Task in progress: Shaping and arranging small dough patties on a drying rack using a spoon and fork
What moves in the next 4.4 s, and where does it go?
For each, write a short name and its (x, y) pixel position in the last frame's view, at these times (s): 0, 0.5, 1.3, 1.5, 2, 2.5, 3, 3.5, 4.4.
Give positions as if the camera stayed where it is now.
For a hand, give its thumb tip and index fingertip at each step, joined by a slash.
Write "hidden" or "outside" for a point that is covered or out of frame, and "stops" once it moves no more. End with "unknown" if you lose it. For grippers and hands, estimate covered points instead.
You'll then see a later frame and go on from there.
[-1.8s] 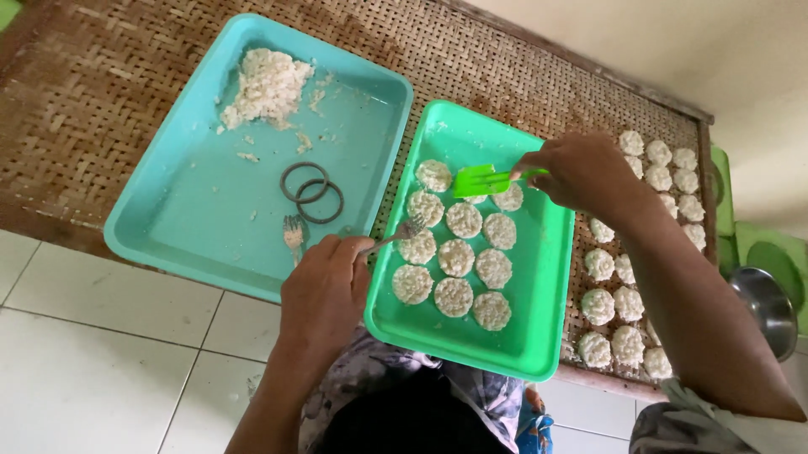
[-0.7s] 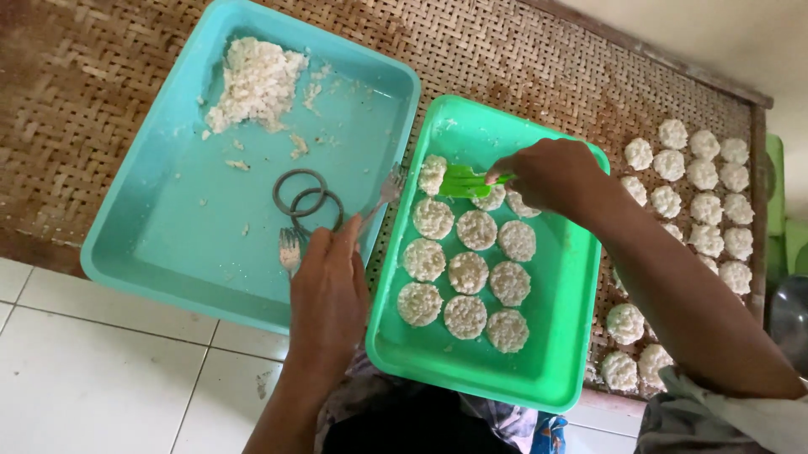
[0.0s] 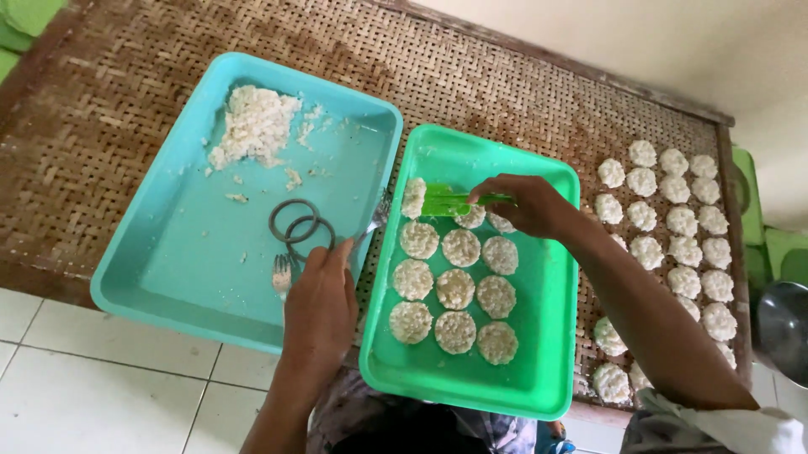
green plastic spatula: (460, 201) (564, 175) (645, 170) (646, 169) (650, 169) (655, 172) (667, 168) (672, 155) (656, 159)
metal fork: (370, 227) (428, 192) (610, 154) (614, 154) (610, 151) (623, 150) (588, 135) (580, 149) (575, 141)
round white dough patty: (413, 197) (533, 148) (638, 143) (639, 144) (639, 145) (637, 146) (626, 148) (614, 144) (619, 145)
left hand: (342, 271)/(348, 240) (390, 237)/(404, 200) (579, 168)/(600, 159) (582, 172)/(603, 159) (579, 166)/(595, 160) (609, 154)/(601, 160) (569, 148)/(571, 141) (559, 162)/(566, 155) (553, 153)/(560, 148)
right hand: (486, 209)/(472, 198) (594, 196)/(581, 181) (654, 190)/(650, 184) (657, 190)/(651, 184) (670, 190)/(659, 186) (685, 192)/(670, 185) (690, 199)/(683, 180) (706, 185)/(695, 169) (700, 175)/(678, 166)

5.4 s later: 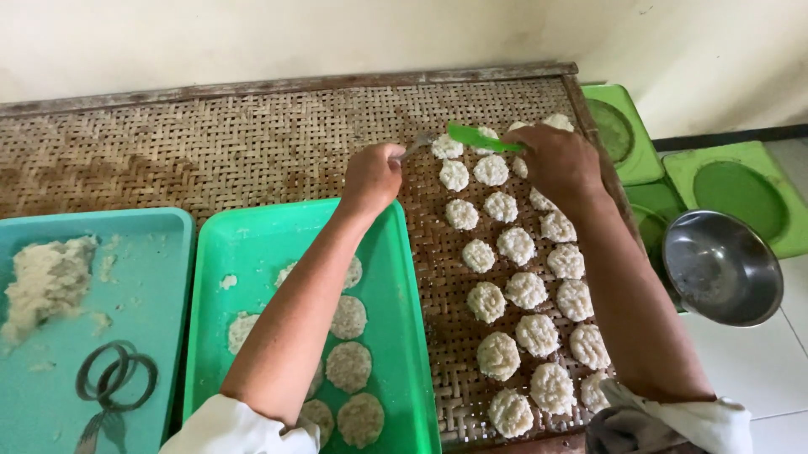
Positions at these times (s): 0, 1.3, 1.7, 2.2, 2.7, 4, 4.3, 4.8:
green plastic spatula: (485, 140) (476, 149) (473, 150) (481, 145) (496, 146) (469, 148) (475, 129) (465, 127)
right hand: (524, 143)/(507, 140) (511, 166)/(498, 151) (500, 173)/(493, 158) (519, 160)/(504, 152) (529, 159)/(517, 152) (507, 150)/(492, 148) (516, 135)/(502, 134) (502, 129)/(489, 125)

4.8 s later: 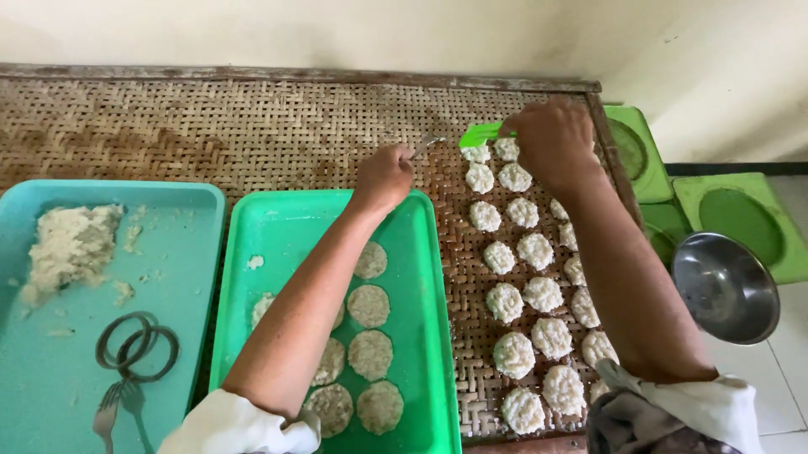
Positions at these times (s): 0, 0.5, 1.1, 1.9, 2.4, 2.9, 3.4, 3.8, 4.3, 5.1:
green plastic spatula: (490, 131) (502, 147) (507, 137) (509, 155) (507, 136) (491, 152) (499, 152) (504, 157) (520, 141) (500, 156)
metal fork: (419, 148) (424, 154) (427, 156) (427, 157) (427, 156) (429, 155) (425, 154) (424, 155) (416, 151) (400, 158)
left hand: (407, 169)/(416, 165) (412, 175)/(420, 166) (418, 178)/(424, 170) (417, 177)/(425, 169) (414, 178)/(421, 171) (415, 176)/(423, 169) (413, 176)/(421, 168) (412, 176)/(421, 169) (402, 172)/(410, 161) (384, 179)/(396, 169)
right hand: (527, 137)/(514, 132) (537, 152)/(522, 147) (545, 147)/(531, 138) (545, 163)/(530, 157) (545, 147)/(532, 138) (528, 156)/(513, 149) (541, 150)/(527, 145) (541, 152)/(530, 148) (563, 150)/(548, 141) (538, 167)/(525, 155)

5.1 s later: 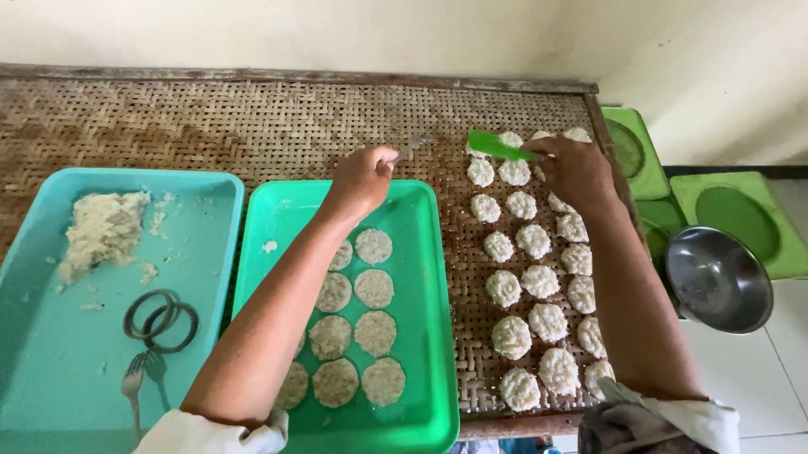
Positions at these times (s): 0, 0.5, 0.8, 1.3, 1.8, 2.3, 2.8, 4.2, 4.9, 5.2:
green plastic spatula: (504, 149) (520, 149) (542, 149) (516, 153) (514, 151) (530, 153) (522, 155) (426, 315) (405, 320) (385, 283)
metal fork: (404, 150) (395, 157) (338, 188) (285, 264) (297, 260) (292, 262) (290, 264) (214, 333) (174, 361) (164, 370)
green plastic tray: (343, 305) (343, 305) (343, 305) (343, 305) (343, 305) (343, 305) (343, 305) (334, 309) (304, 331) (292, 328)
left hand: (388, 170)/(399, 160) (373, 179)/(388, 167) (316, 215)/(332, 196) (260, 306)/(277, 275) (272, 299)/(287, 270) (270, 300)/(286, 271) (264, 305)/(282, 275) (197, 388)/(193, 373) (165, 401)/(160, 392) (155, 411)/(150, 399)
right hand: (541, 160)/(528, 148) (556, 165)/(544, 154) (591, 184)/(581, 164) (530, 177)/(530, 158) (534, 174)/(534, 156) (550, 172)/(545, 157) (541, 175)/(537, 158) (441, 367)/(445, 361) (416, 362)/(424, 354) (426, 306)/(422, 293)

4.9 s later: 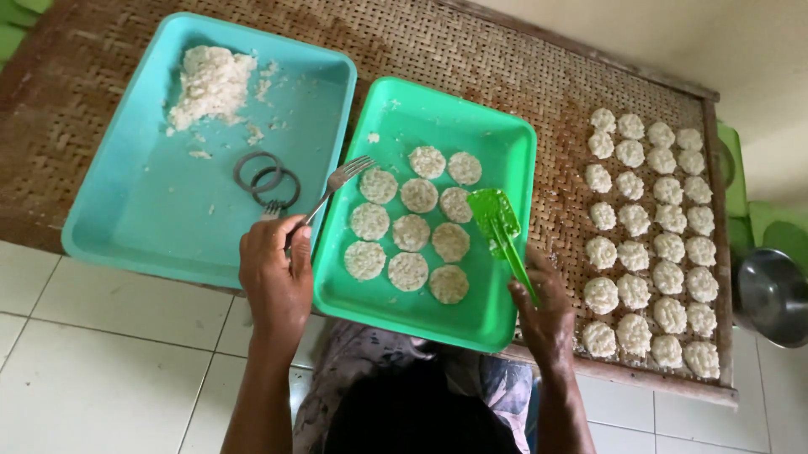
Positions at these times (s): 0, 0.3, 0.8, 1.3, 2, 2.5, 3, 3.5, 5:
green plastic spatula: (505, 240) (501, 201) (439, 139) (424, 144) (434, 181) (437, 168) (449, 172) (465, 199) (431, 188)
metal fork: (323, 197) (318, 199) (320, 200) (320, 197) (329, 209) (326, 211) (326, 210) (325, 214) (334, 185)
left hand: (309, 226)/(304, 218) (304, 229)/(299, 220) (303, 228)/(302, 216) (303, 228)/(302, 215) (313, 234)/(310, 221) (309, 238)/(308, 225) (309, 237)/(309, 222) (307, 245)/(304, 223) (316, 218)/(322, 192)
right hand: (508, 276)/(510, 274) (535, 231)/(532, 220) (468, 149)/(460, 145) (469, 143)/(456, 135) (469, 195)/(462, 190) (486, 181)/(471, 172) (496, 183)/(482, 172) (506, 221)/(495, 196) (466, 192)/(454, 191)

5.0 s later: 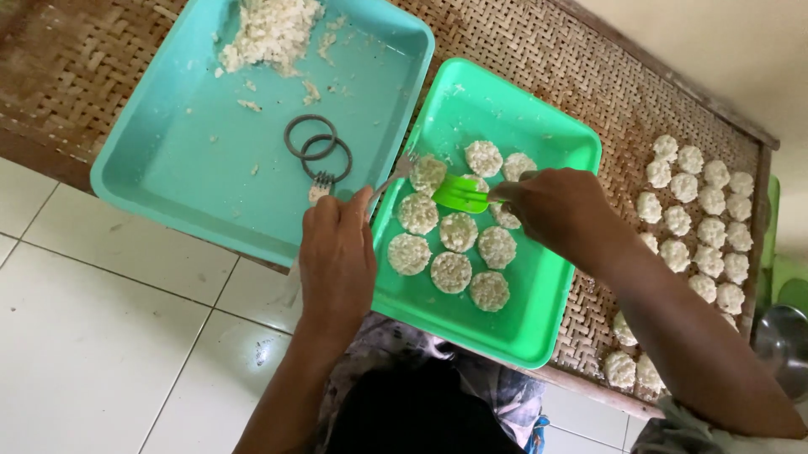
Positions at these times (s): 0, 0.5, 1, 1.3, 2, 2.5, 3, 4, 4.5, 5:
green plastic spatula: (477, 197) (471, 193) (470, 185) (474, 185) (493, 159) (466, 161) (499, 131) (462, 186) (459, 182) (685, 206)
metal fork: (386, 183) (396, 174) (418, 181) (421, 181) (407, 175) (398, 177) (391, 189) (406, 189) (389, 190) (553, 182)
round white dough patty: (427, 173) (426, 171) (425, 167) (429, 167) (430, 174) (429, 178) (430, 172) (421, 177) (426, 169) (720, 168)
left hand: (361, 215)/(373, 189) (370, 211)/(380, 182) (387, 223)/(405, 189) (393, 220)/(410, 194) (375, 215)/(390, 182) (363, 216)/(379, 183) (355, 238)/(367, 201) (374, 246)/(383, 208) (373, 254)/(371, 211) (498, 220)/(531, 189)
right hand: (515, 208)/(500, 204) (503, 208)/(489, 202) (501, 197)/(488, 193) (502, 197)/(488, 194) (530, 185)/(514, 163) (511, 173)/(488, 167) (541, 125)/(527, 115) (490, 186)/(482, 186) (492, 191)/(477, 182) (698, 243)/(695, 216)

